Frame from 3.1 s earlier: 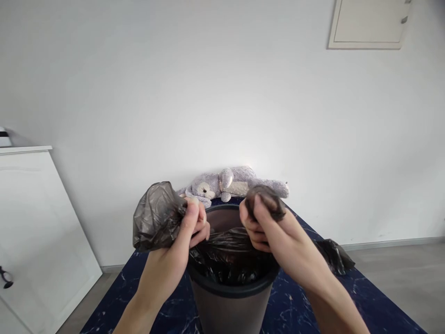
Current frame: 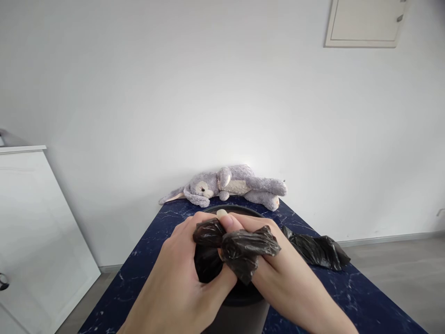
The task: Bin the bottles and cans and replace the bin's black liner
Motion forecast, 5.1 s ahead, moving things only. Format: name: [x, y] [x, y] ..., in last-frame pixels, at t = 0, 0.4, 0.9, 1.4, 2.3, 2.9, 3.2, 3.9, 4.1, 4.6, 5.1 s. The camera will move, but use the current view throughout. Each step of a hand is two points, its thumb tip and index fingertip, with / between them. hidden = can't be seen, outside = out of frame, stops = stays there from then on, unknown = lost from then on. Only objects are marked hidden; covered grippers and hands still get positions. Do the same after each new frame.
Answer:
filled black trash bag: [229, 255] [239, 267] [234, 260] [235, 254] [225, 256] [229, 249] [227, 243] [226, 249] [225, 252] [226, 254] [222, 250]
left hand: [235, 247]/[234, 244] [227, 250]/[230, 263] [223, 235]/[220, 244] [235, 260]/[234, 246] [215, 213]/[216, 205] [194, 200]/[193, 202] [188, 198]/[187, 201] [193, 201]/[193, 207] [202, 205]/[199, 216] [218, 219]/[213, 233] [198, 205]/[199, 200]
right hand: [219, 225]/[234, 259] [234, 239]/[263, 266] [267, 247]/[232, 240] [251, 217]/[224, 207] [238, 230]/[217, 237] [257, 215]/[242, 221] [264, 213]/[266, 232] [265, 216]/[264, 234] [241, 226]/[240, 238] [231, 243]/[240, 248] [231, 225]/[227, 230]

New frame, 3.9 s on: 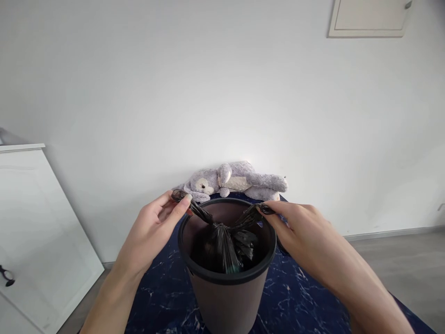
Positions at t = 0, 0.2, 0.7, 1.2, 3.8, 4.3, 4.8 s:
brown plastic bin with dark rim: [227, 276] [227, 276] [227, 276] [227, 276] [201, 250] [203, 248] [211, 247]
filled black trash bag: [226, 246] [225, 248] [226, 250] [223, 246] hidden hidden [407, 324]
left hand: [192, 197]/[192, 203] [201, 202]/[198, 212] [217, 215]/[212, 229] [197, 202]/[198, 197] [172, 221]/[183, 200] [176, 216]/[186, 200] [181, 214]/[194, 203]
right hand: [266, 212]/[265, 230] [241, 222]/[240, 234] [231, 239]/[240, 244] [231, 221]/[227, 227] unknown

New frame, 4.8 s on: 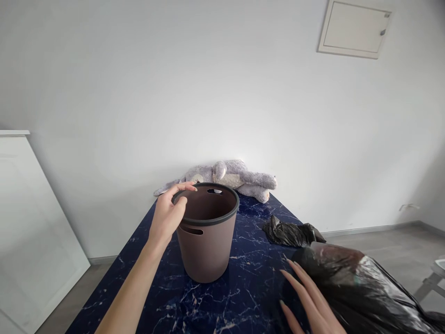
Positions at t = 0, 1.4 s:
left hand: [184, 201]/[195, 192] [192, 194]/[202, 194]
right hand: [286, 302]/[280, 270] [255, 243]/[264, 234]

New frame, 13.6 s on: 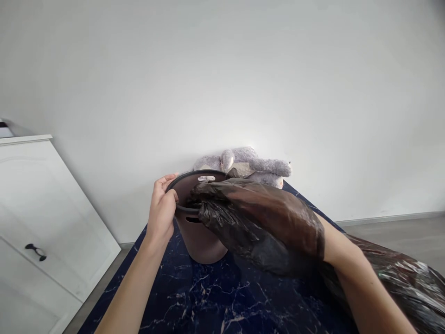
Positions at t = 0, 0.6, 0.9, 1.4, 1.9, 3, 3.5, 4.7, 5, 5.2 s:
brown plastic bin with dark rim: [198, 221] [252, 270] [252, 270] [252, 270] [252, 270] [252, 270] [254, 269] [278, 212] [280, 210] [282, 208]
empty black bin liner: [261, 225] [262, 232] [259, 256] [260, 224] [252, 212] hidden [253, 225] [276, 188] [279, 187] [284, 188]
left hand: [178, 198]/[177, 178] [215, 193]/[220, 184] [219, 220]/[226, 198] [195, 197]/[185, 171] [167, 189]/[161, 173] [200, 202]/[200, 196] [238, 252]/[218, 176] [227, 255]/[218, 219] stops
right hand: [249, 211]/[226, 198] [247, 233]/[228, 198] [230, 248]/[208, 207] [267, 186]/[249, 176] [276, 176]/[266, 162] unknown

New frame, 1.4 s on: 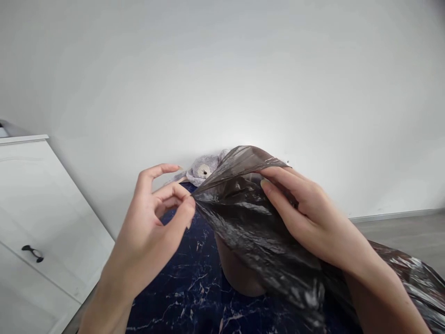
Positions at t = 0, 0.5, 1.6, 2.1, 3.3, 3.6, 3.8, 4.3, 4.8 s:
brown plastic bin with dark rim: [240, 274] [240, 274] [240, 274] [255, 266] [277, 211] [279, 209] stops
empty black bin liner: [257, 223] [250, 211] hidden [252, 224] [274, 187] [277, 187] [282, 187] stops
left hand: [193, 197]/[183, 170] [165, 188]/[159, 172] [199, 201]/[199, 195] [236, 251]/[217, 176] [226, 254]/[217, 218] [225, 254]/[218, 219] [225, 254]/[218, 219] [226, 243]/[218, 223] [220, 260]/[217, 240]
right hand: [264, 185]/[246, 175] [274, 176]/[264, 161] unknown

